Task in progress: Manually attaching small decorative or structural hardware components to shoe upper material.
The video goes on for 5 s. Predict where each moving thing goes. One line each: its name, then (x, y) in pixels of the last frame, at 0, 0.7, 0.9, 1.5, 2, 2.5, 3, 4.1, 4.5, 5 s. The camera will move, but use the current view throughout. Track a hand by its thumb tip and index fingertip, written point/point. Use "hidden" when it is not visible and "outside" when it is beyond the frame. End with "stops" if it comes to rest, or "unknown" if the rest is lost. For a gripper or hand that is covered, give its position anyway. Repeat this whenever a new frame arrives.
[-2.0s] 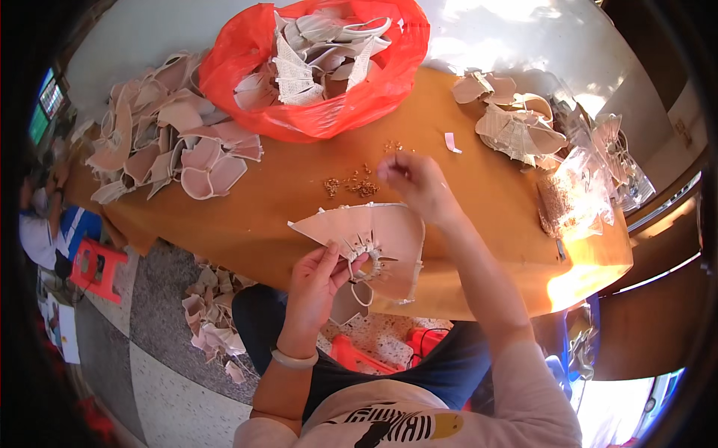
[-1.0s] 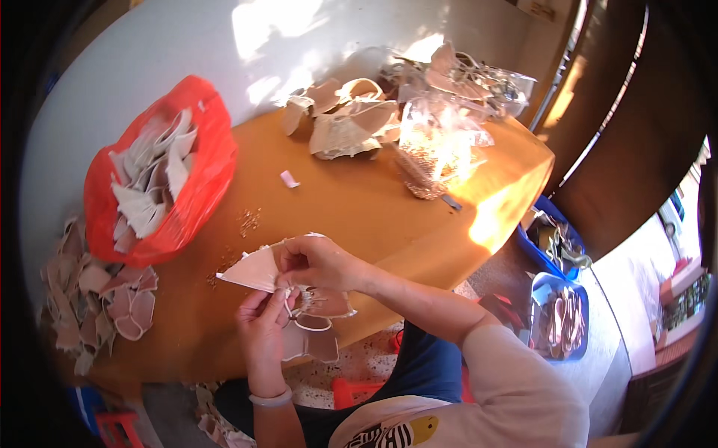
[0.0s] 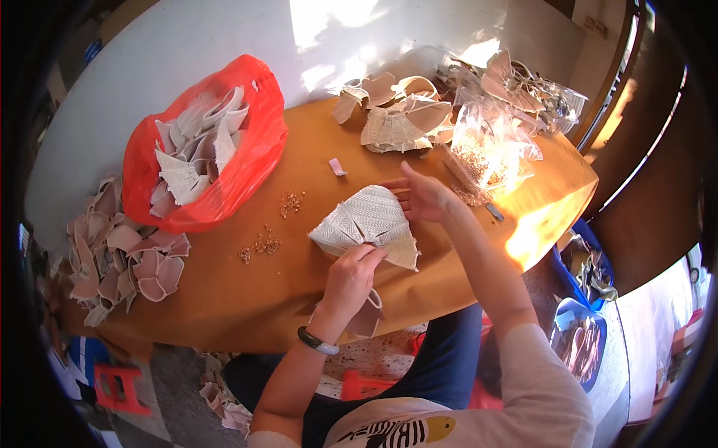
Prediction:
cream woven shoe upper with pink lining: (366, 226) (361, 221) (353, 221) (337, 223) (343, 219) (343, 218) (344, 222) (334, 227) (346, 222) (345, 218)
left hand: (376, 260)/(383, 253) (351, 270)/(340, 239) (363, 261)/(345, 233) (382, 261)/(358, 229) (380, 266)/(366, 235) (380, 266)/(370, 235) (385, 268)/(369, 235) stops
right hand: (392, 175)/(377, 189) (370, 207)/(357, 183) (361, 209)/(351, 193) (309, 192)/(309, 188) (379, 228)/(379, 229) (379, 236)/(381, 231) (379, 234)/(386, 223) (309, 197)/(307, 197) (339, 196)/(342, 195) (383, 222)/(381, 219)

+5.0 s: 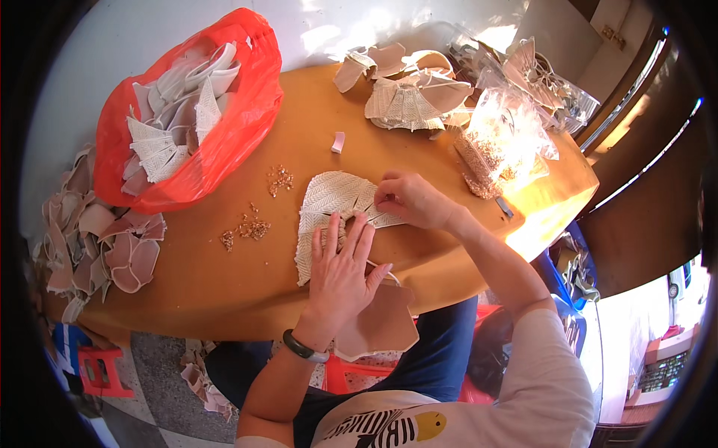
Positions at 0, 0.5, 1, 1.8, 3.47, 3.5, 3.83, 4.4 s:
left hand: (387, 264)/(367, 225) (386, 265)/(368, 224) (386, 266)/(367, 226) (399, 262)/(374, 223) (405, 274)/(374, 223) (405, 274)/(374, 222) (405, 275)/(373, 223) (405, 282)/(373, 223)
right hand: (383, 208)/(381, 204) (377, 207)/(374, 202) (375, 210)/(374, 205) (373, 218)/(369, 208) (363, 208)/(361, 206) (363, 207)/(361, 205) (362, 209)/(362, 203) (300, 178)/(298, 175)

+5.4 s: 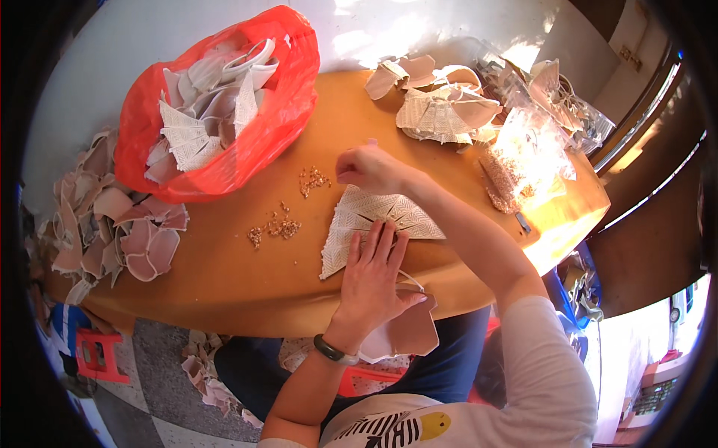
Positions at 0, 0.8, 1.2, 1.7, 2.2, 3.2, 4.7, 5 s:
cream woven shoe upper with pink lining: (370, 213) (366, 214) (362, 213) (360, 213) (361, 213) (364, 215) (356, 223) (356, 221)
right hand: (344, 183)/(343, 178) (333, 180)/(331, 177) (380, 213)/(378, 211) (378, 212)/(377, 209) (381, 215)/(381, 212) (331, 171)/(330, 168) (368, 222)/(369, 218) (368, 218)/(366, 213)

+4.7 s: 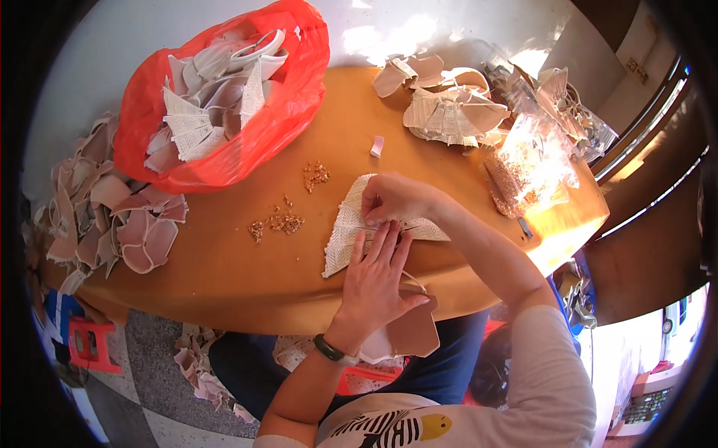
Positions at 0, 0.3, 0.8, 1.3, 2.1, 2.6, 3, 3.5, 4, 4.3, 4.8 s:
cream woven shoe upper with pink lining: (359, 221) (360, 219) (357, 220) (366, 214) (363, 223) (361, 229) (360, 232) (359, 232) (367, 229) (371, 232) (359, 232)
right hand: (372, 221)/(372, 216) (372, 216)/(370, 211) (366, 212)/(365, 204) (328, 172)/(326, 167) (362, 202)/(354, 193) (376, 228)/(361, 221) (375, 228)/(357, 222) (377, 228)/(360, 216) (367, 227)/(357, 217) (361, 230)/(362, 223) (366, 227)/(351, 221)

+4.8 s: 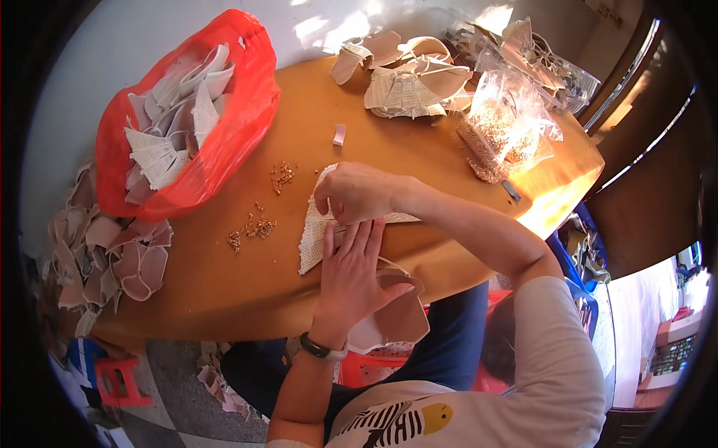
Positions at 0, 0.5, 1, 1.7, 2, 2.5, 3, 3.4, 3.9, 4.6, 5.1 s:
cream woven shoe upper with pink lining: (337, 222) (345, 216) (358, 201) (345, 210) (338, 214) (338, 222) (340, 220) (338, 219) (376, 219) (175, 73) (183, 69)
left hand: (412, 285)/(378, 216) (401, 290)/(368, 229) (391, 295)/(355, 240) (403, 302)/(379, 236) (403, 301)/(379, 235) (406, 303)/(377, 235) (404, 304)/(378, 237) (404, 302)/(380, 237) (375, 280)/(383, 266) (168, 72)/(168, 69) (180, 95)/(178, 90)
right hand: (344, 216)/(328, 212) (310, 221)/(308, 213) (287, 232)/(289, 224) (302, 176)/(301, 172) (297, 175)/(299, 171) (334, 224)/(333, 220) (355, 233)/(353, 227) (353, 231)/(352, 219) (366, 169)/(364, 169) (371, 59)/(375, 54) (357, 38)/(365, 27)

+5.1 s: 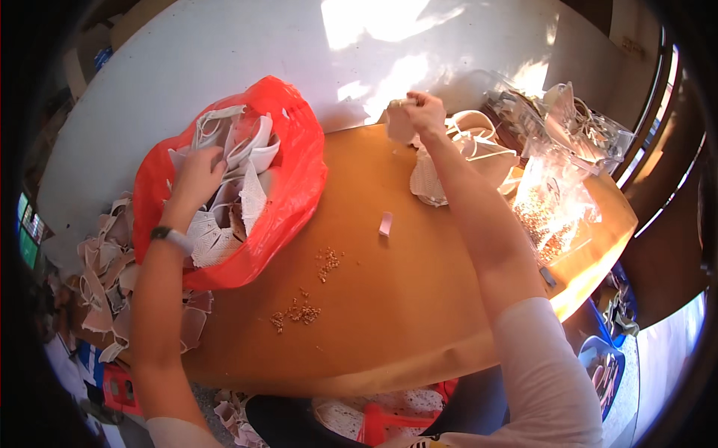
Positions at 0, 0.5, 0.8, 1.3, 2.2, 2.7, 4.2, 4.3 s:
cream woven shoe upper with pink lining: (221, 137) (207, 158) stops
cream woven shoe upper with pink lining: (409, 121) (437, 245) (402, 405) (384, 407) (328, 409) (340, 359) (384, 349) (383, 349)
left hand: (219, 165)/(217, 157) (342, 322)/(335, 264) (332, 414)/(333, 383) (321, 435)/(313, 431) (351, 431)/(349, 420) (370, 376)/(376, 351) (380, 375)/(366, 363) (383, 374)/(371, 361)
right hand: (399, 111)/(406, 97) (554, 232)/(547, 169) (471, 372)/(467, 355) (452, 362)/(455, 347) (344, 316)/(336, 304) (345, 278)/(345, 276) (400, 345)/(397, 333) (399, 346)/(397, 332)

